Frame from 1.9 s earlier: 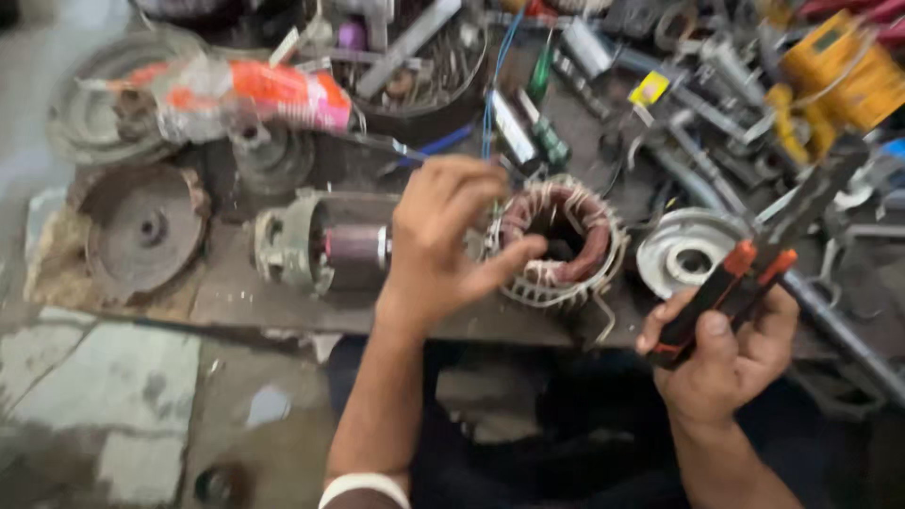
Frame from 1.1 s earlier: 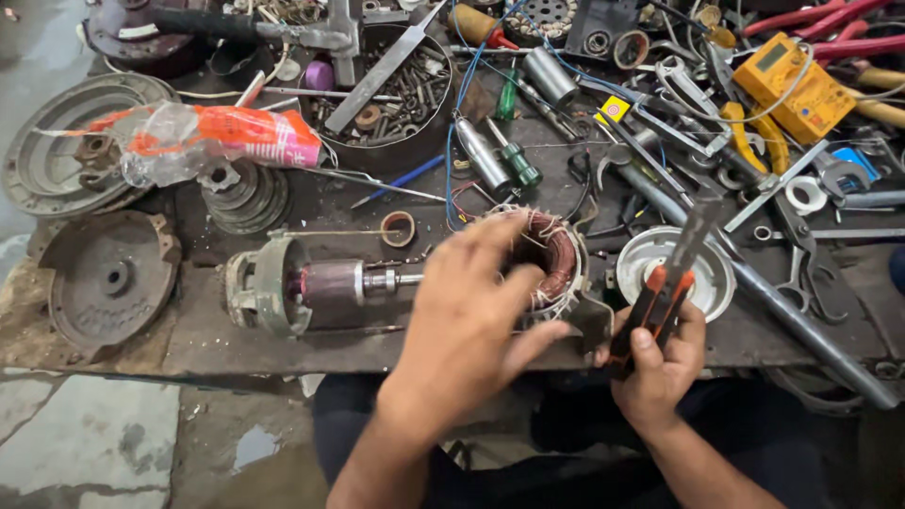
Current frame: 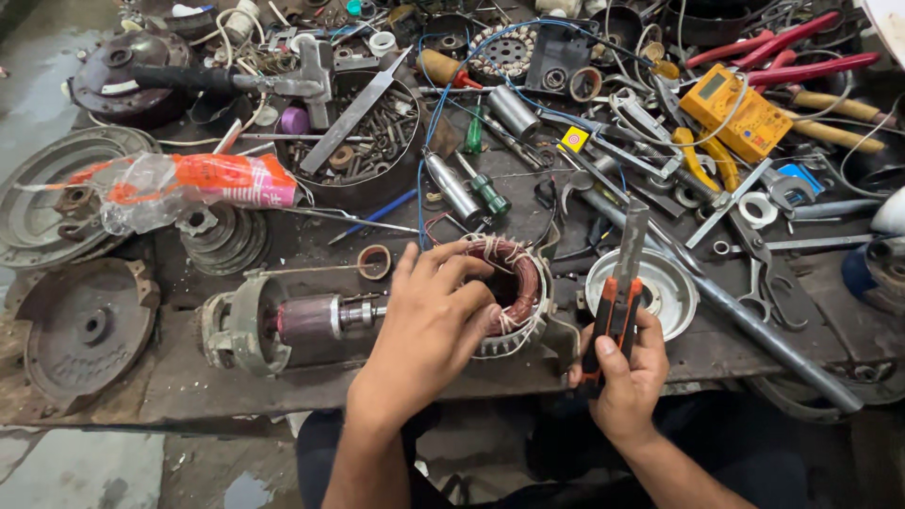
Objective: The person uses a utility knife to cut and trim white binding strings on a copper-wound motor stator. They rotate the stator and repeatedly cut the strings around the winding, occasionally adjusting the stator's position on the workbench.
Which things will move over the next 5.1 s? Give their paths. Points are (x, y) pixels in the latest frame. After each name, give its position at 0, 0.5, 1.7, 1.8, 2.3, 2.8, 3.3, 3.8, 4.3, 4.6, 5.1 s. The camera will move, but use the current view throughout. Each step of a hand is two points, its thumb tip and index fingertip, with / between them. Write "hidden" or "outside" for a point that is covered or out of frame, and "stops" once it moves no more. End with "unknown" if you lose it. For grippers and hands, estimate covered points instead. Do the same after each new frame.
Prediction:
orange and black utility knife: (619, 297) (613, 295) (579, 301) (579, 301) (611, 298) (611, 297) (619, 293) (611, 395) (583, 414) (581, 387) (633, 383)
copper-wound motor stator: (492, 294) (498, 296) (493, 306) (492, 306) (491, 323) (485, 339) (479, 344) (473, 348) (471, 348) (465, 357) (461, 354)
left hand: (496, 313)/(485, 306) (541, 345)/(488, 242) (518, 348)/(465, 244) (518, 346)/(465, 242) (499, 371)/(491, 332) (507, 350)/(496, 335) (508, 357)/(503, 332) (504, 332)/(502, 321) (489, 319)/(491, 278) (488, 343)/(496, 298) (498, 346)/(489, 329)
right hand: (604, 341)/(619, 308) (600, 334)/(613, 300) (563, 351)/(594, 304) (562, 352)/(592, 306) (616, 368)/(620, 315) (608, 357)/(619, 312) (609, 344)/(626, 305) (596, 453)/(634, 389) (599, 477)/(600, 406) (587, 447)/(603, 372) (623, 438)/(662, 375)

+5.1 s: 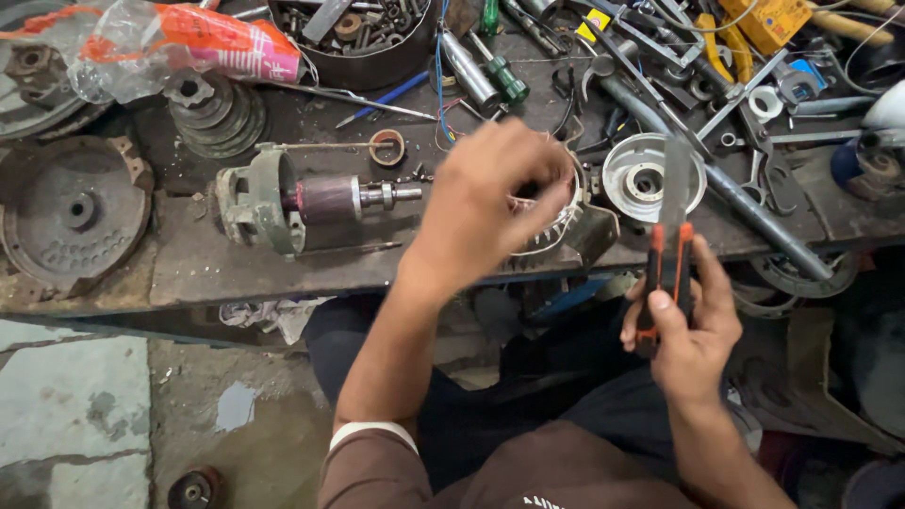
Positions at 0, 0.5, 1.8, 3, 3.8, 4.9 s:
orange and black utility knife: (670, 243) (700, 245) (785, 136) (772, 115) (747, 129) (744, 171)
copper-wound motor stator: (526, 195) (524, 189) (526, 182) (534, 178) stops
left hand: (556, 195)/(552, 172) (560, 213)/(571, 201) (552, 230)/(566, 213) (695, 419)/(712, 399) (685, 416)/(704, 401) (689, 370)/(705, 359)
right hand: (657, 294)/(700, 233) (677, 291)/(724, 240) (745, 176)/(806, 152) (744, 172)/(781, 147) (725, 181)/(762, 154) (739, 196)/(720, 189)

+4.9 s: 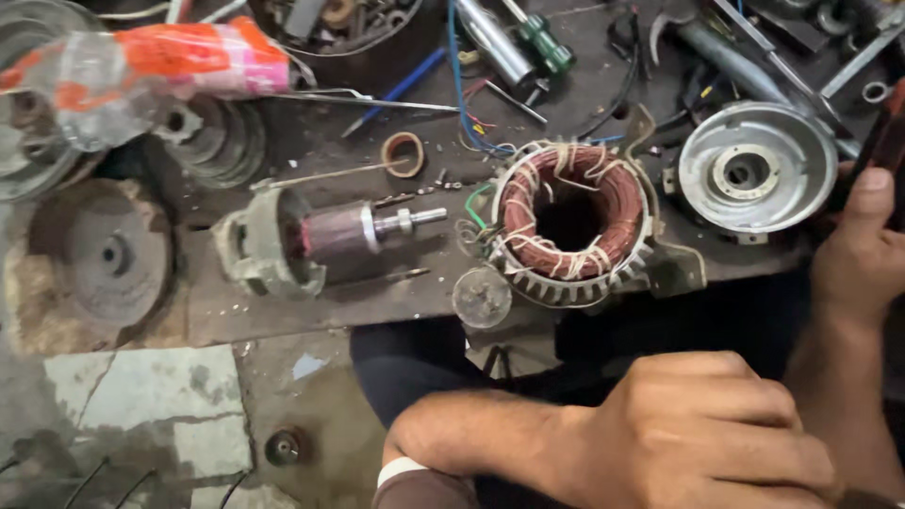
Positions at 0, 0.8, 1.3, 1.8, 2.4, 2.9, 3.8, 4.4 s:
orange and black utility knife: (885, 141) outside outside outside outside outside outside (902, 91)
left hand: outside/(811, 499) (672, 342)/(631, 266) (593, 261)/(595, 237) (581, 266)/(571, 248) (613, 227)/(596, 208) (605, 268)/(599, 260) (603, 273)/(602, 252) (611, 277)/(604, 256)
right hand: (872, 179)/(842, 165) (882, 168)/outside (864, 159)/outside (883, 160)/outside (873, 161)/outside (873, 163)/outside (871, 164)/outside (862, 164)/outside

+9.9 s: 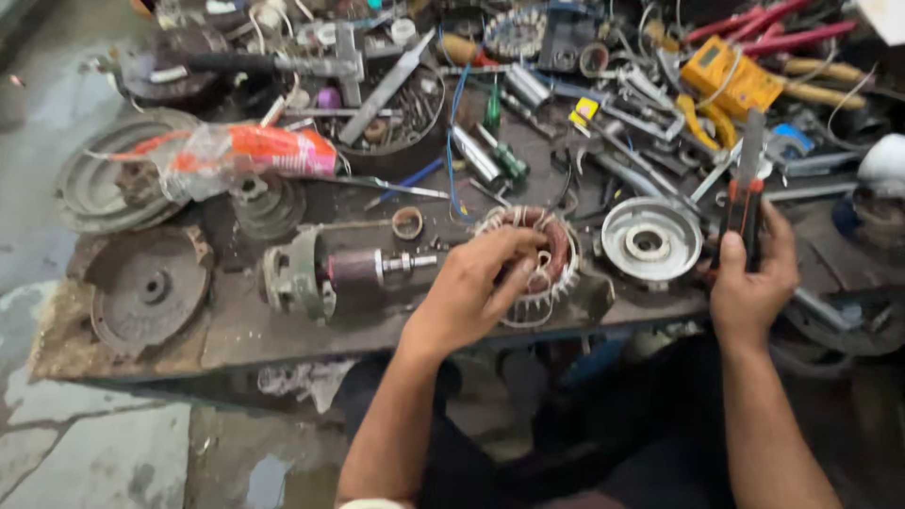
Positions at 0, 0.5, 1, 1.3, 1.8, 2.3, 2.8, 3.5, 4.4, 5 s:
orange and black utility knife: (744, 192) (731, 186) (733, 189) (733, 189) (733, 189) (732, 188) (730, 189) (745, 189) (745, 193) (763, 200)
left hand: (533, 263)/(539, 242) (540, 271)/(536, 262) (542, 266)/(531, 262) (540, 269)/(527, 265) (537, 276)/(529, 269) (538, 276)/(525, 270) (539, 278)/(538, 264) (554, 284)/(542, 244) (551, 283)/(530, 269) (541, 263)/(532, 260)
right hand: (729, 230)/(761, 199) (720, 231)/(751, 206) (723, 232)/(751, 204) (719, 229)/(748, 206) (720, 233)/(748, 209) (720, 229)/(749, 205) (718, 232)/(747, 205) (724, 235)/(772, 208) (732, 235)/(759, 210) (751, 238)/(779, 214)

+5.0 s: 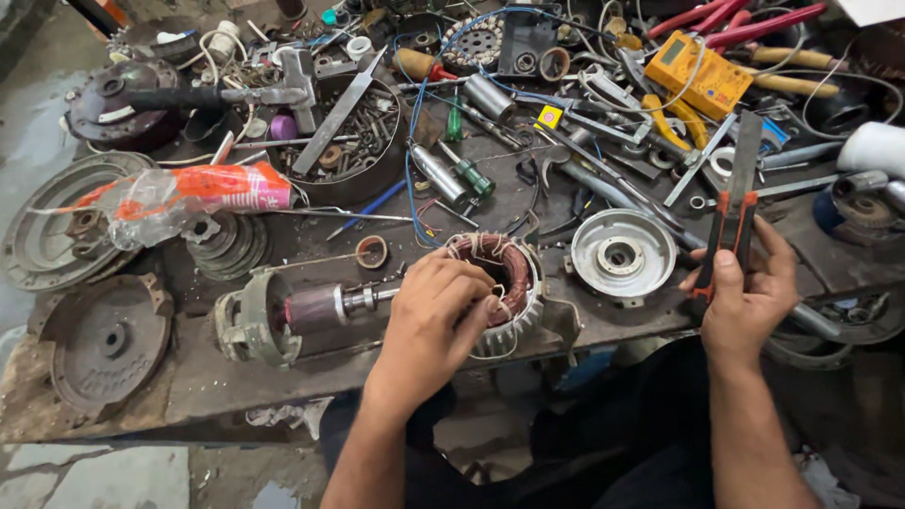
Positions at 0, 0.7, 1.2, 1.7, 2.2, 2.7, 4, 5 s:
orange and black utility knife: (734, 208) (708, 205) stops
copper-wound motor stator: (489, 291) (479, 294) (467, 293) (476, 290) (480, 287) stops
left hand: (494, 299)/(484, 296) (480, 293)/(466, 291) (398, 279)/(387, 266) (489, 310)/(484, 300) (498, 317)/(493, 304) (497, 316)/(494, 299) outside outside
right hand: (723, 249)/(752, 222) (703, 244)/(723, 218) (697, 244)/(716, 219) (693, 247)/(714, 217) (702, 245)/(722, 218) stops

